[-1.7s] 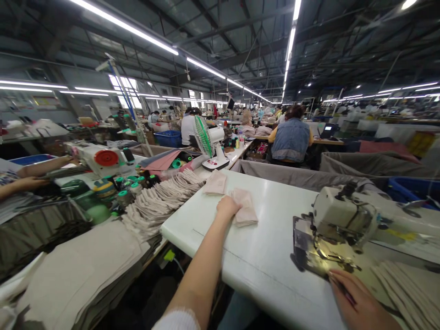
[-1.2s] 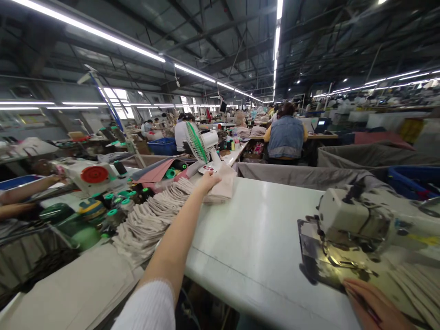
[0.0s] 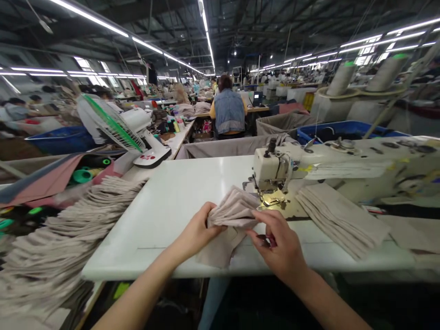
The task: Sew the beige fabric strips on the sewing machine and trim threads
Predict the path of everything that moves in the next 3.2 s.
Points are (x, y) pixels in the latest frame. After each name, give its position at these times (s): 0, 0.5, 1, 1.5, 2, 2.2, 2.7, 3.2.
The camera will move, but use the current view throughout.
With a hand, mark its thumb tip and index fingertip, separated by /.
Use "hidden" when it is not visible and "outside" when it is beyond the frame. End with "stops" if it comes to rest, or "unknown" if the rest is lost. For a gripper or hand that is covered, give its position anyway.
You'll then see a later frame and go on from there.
stack of beige fabric pieces: (234, 210) (237, 221) (235, 224) (233, 225) (230, 242) (219, 234) (206, 211) (191, 188)
thread snips: (269, 238) (276, 253) (278, 253) (269, 254) (267, 241) (254, 232) (227, 199) hidden
left hand: (224, 226)/(220, 217) (221, 230)/(220, 222) (216, 229)/(218, 218) (208, 232)/(216, 220) (202, 242)/(214, 222) (196, 237)/(208, 207) (200, 222)/(197, 213) (132, 184)/(179, 187)
right hand: (253, 231)/(252, 213) (252, 249)/(256, 243) (254, 249)/(256, 218) (249, 255)/(248, 236) (245, 247)/(240, 223) (237, 281)/(231, 219) (214, 202)/(217, 197) (210, 183)/(218, 187)

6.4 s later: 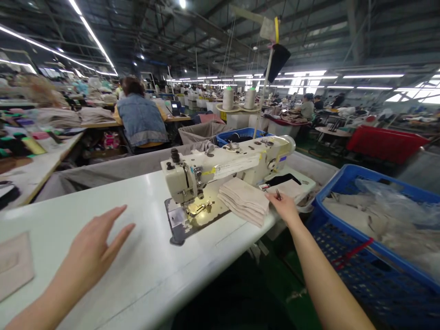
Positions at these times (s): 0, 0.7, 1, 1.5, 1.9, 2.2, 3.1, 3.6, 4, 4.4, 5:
thread snips: (278, 195) (287, 219) (274, 220) (231, 268) (221, 279) (220, 278) (216, 274) (220, 282) (213, 265) (208, 253) (246, 210)
beige fabric strip: (289, 190) (252, 227) (227, 238) (191, 260) (187, 256) (186, 253) (186, 250) (182, 239) (180, 229) (176, 220) (170, 211)
left hand: (140, 229)/(141, 205) (246, 229)/(240, 230) (200, 223)/(195, 232) (185, 220)/(184, 224) (183, 218)/(184, 222) (184, 216)/(184, 220) (179, 213)/(180, 214) (201, 283)/(209, 266) (200, 270)/(205, 258) (197, 258)/(200, 248) (191, 242)/(196, 233)
right hand: (268, 191)/(271, 195) (268, 215)/(264, 215) (257, 221)/(259, 225) (216, 268)/(215, 272) (222, 271)/(207, 274) (223, 270)/(207, 271) (227, 270)/(208, 269) (227, 270)/(206, 264) (221, 260)/(201, 257) (215, 249)/(197, 246) (243, 209)/(237, 205)

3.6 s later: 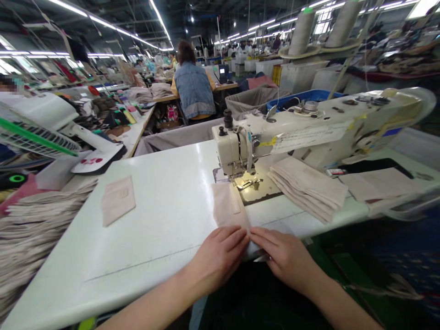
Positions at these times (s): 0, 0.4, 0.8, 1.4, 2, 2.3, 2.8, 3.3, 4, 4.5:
thread snips: (263, 258) (256, 239) (251, 226) (304, 194) (317, 194) (315, 189) (354, 193) (293, 225) (280, 229) (277, 249)
beige fabric strip: (229, 209) (226, 198) (223, 189) (218, 179) (214, 170) (213, 167) (211, 167) (193, 174) stops
beige fabric strip: hidden hidden hidden (306, 175) (302, 173) (301, 172) (309, 180) (252, 211) (239, 221) (238, 229)
left hand: (244, 253)/(252, 240) (244, 241)/(248, 231) (241, 229)/(244, 219) (235, 212)/(240, 204) (233, 197)/(235, 193) (231, 192)/(235, 188) (232, 192)/(235, 187) (217, 192)/(220, 213) (226, 188)/(224, 192) (234, 186)/(231, 192)
right hand: (272, 250)/(249, 236) (265, 237)/(244, 227) (259, 225)/(240, 216) (300, 192)/(291, 186) (312, 190)/(308, 189) (313, 187)/(312, 188) (341, 185)/(341, 180) (282, 223)/(279, 219) (267, 226)/(264, 224) (261, 244)/(263, 250)

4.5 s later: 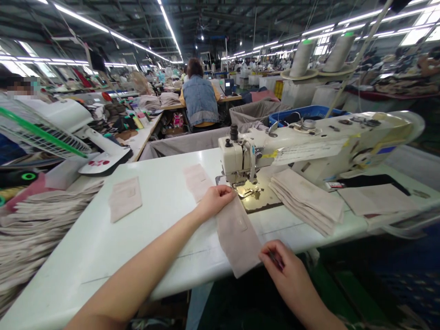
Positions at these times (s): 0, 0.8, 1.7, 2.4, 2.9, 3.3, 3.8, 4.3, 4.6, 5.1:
thread snips: (276, 259) (275, 264) (262, 261) (260, 259) (260, 269) (258, 262) (253, 245) (249, 231) (252, 226) (317, 209)
beige fabric strip: (198, 182) (198, 182) (198, 182) (198, 182) (181, 181) (173, 189) stops
beige fabric strip: (239, 237) (237, 239) (233, 230) (233, 229) (232, 223) (231, 213) (228, 203) (225, 194) (224, 190) (220, 182)
left hand: (236, 194)/(233, 199) (234, 197)/(233, 201) (229, 192)/(231, 196) (229, 192)/(230, 195) (202, 197)/(202, 197) (238, 260)/(251, 247) (241, 247)/(248, 235) (239, 234)/(245, 223) (237, 227)/(243, 216) (233, 214)/(240, 205)
right hand: (261, 253)/(263, 260) (259, 257)/(260, 264) (267, 260)/(253, 256) (266, 258)/(253, 255) (268, 263)/(250, 250) (268, 258)/(247, 242) (264, 245)/(244, 232) (256, 231)/(241, 221) (259, 224)/(244, 214) (312, 206)/(306, 200)

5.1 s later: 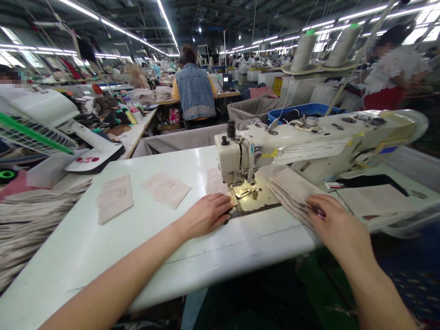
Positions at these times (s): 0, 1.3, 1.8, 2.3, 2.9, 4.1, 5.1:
thread snips: (317, 211) (348, 221) (250, 277) (282, 252) (270, 263) (250, 257) (251, 256)
beige fabric strip: (216, 182) (211, 173) (162, 192) stops
beige fabric strip: (298, 185) (303, 192) (233, 234) (237, 241) (233, 237) (228, 230) (226, 213)
left hand: (230, 216)/(237, 206) (227, 202)/(232, 191) (222, 202)/(218, 223) (231, 202)/(224, 201) (226, 195)/(225, 200) (226, 189)/(224, 193) (233, 265)/(247, 250)
right hand: (312, 207)/(305, 201) (333, 213)/(329, 206) (250, 267)/(242, 266) (267, 243)/(261, 243) (257, 257)/(254, 256) (264, 258)/(247, 256) (265, 258)/(242, 246)

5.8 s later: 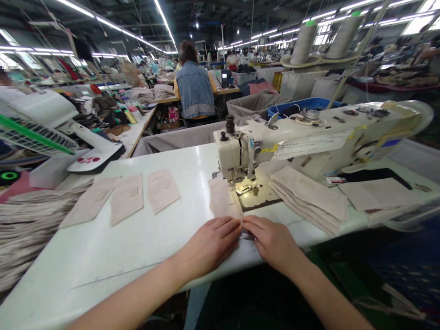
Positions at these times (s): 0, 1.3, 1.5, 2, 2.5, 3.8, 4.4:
thread snips: (247, 236) (304, 196) (308, 197) (330, 194) (336, 223) (264, 243) (289, 228)
beige fabric strip: (224, 199) (218, 182) (217, 179) (215, 173) (213, 171) (202, 177) (206, 178)
beige fabric strip: hidden (296, 178) (298, 180) (306, 176) (291, 211) (240, 225) (254, 231)
left hand: (239, 244)/(245, 233) (231, 216)/(239, 208) (231, 212)/(238, 205) (228, 202)/(235, 196) (228, 199)/(234, 193) (222, 198)/(219, 197) (225, 204)/(221, 206)
right hand: (260, 234)/(242, 228) (297, 195)/(294, 190) (300, 194)/(300, 195) (322, 187)/(318, 184) (316, 213)/(315, 212) (258, 240)/(252, 236) (278, 224)/(280, 222)

